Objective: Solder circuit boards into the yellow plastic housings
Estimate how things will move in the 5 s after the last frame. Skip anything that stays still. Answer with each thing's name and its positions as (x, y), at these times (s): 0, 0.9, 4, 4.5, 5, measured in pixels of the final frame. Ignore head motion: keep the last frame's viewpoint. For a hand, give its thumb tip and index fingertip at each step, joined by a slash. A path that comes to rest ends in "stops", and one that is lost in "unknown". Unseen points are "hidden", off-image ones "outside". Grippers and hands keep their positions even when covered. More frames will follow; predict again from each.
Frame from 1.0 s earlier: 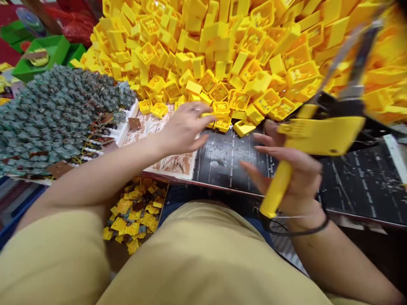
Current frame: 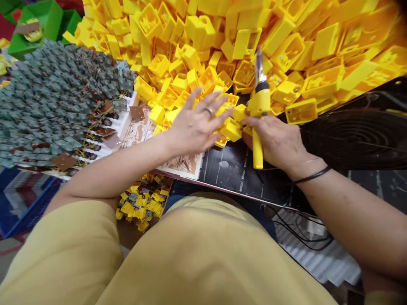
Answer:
yellow soldering gun: (259, 108) (297, 151) (181, 126) (207, 134) (236, 142)
yellow plastic housing: hidden hidden (158, 157) (164, 166) (203, 166)
yellow plastic housing: hidden hidden (169, 144) (180, 147) (192, 150)
yellow plastic housing: hidden (262, 138) (245, 157) stops
yellow plastic housing: (231, 130) (251, 169) hidden hidden (242, 176)
yellow plastic housing: hidden (236, 157) (218, 155) stops
left hand: (215, 133)/(227, 110) (242, 150)/(239, 145) (156, 152)/(160, 142) (173, 178)/(164, 155) (180, 145)/(173, 119)
right hand: (241, 138)/(240, 125) (258, 167)/(265, 161) (179, 156)/(179, 150) unknown

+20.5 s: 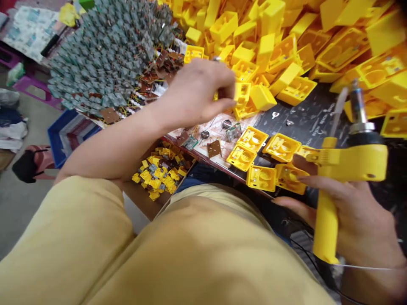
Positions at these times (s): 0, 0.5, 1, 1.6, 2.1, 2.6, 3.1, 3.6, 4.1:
yellow soldering gun: (343, 165) (299, 153) (340, 156) (334, 189) (330, 213) (311, 201) (320, 204) (343, 202) (359, 168)
yellow plastic housing: (261, 178) (257, 166) (260, 162) stops
yellow plastic housing: (293, 178) (276, 176) (288, 176) (292, 177) stops
bunch of wired circuit boards: (189, 141) (190, 124) (193, 94) (202, 101) stops
left hand: (224, 109)/(224, 110) (200, 108)/(193, 110) outside (239, 148)/(239, 153) (247, 149)/(242, 153) (248, 148)/(241, 152) (248, 148)/(241, 152) (248, 147)/(241, 151) (243, 135)/(239, 133)
right hand: (269, 198)/(286, 180) (248, 175)/(262, 160) (264, 176)/(292, 157) unknown

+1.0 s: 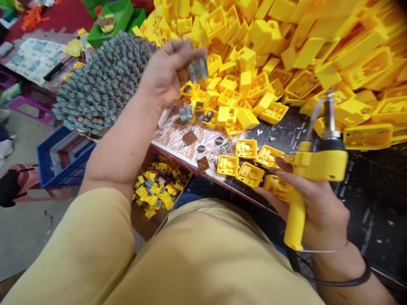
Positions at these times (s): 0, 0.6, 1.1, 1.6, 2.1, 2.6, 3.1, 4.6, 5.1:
yellow soldering gun: (315, 168) (316, 197) (318, 219) (299, 209) (307, 211) (326, 208) (332, 177) (306, 221) (339, 199)
bunch of wired circuit boards: (189, 114) (198, 121) stops
left hand: (191, 44)/(187, 46) (233, 161)/(233, 166) (239, 162)/(235, 166) (241, 161)/(235, 165) (240, 161)/(235, 166) (241, 160)/(235, 164) (235, 150)/(232, 149) (238, 165)/(233, 170) (240, 163)/(235, 170)

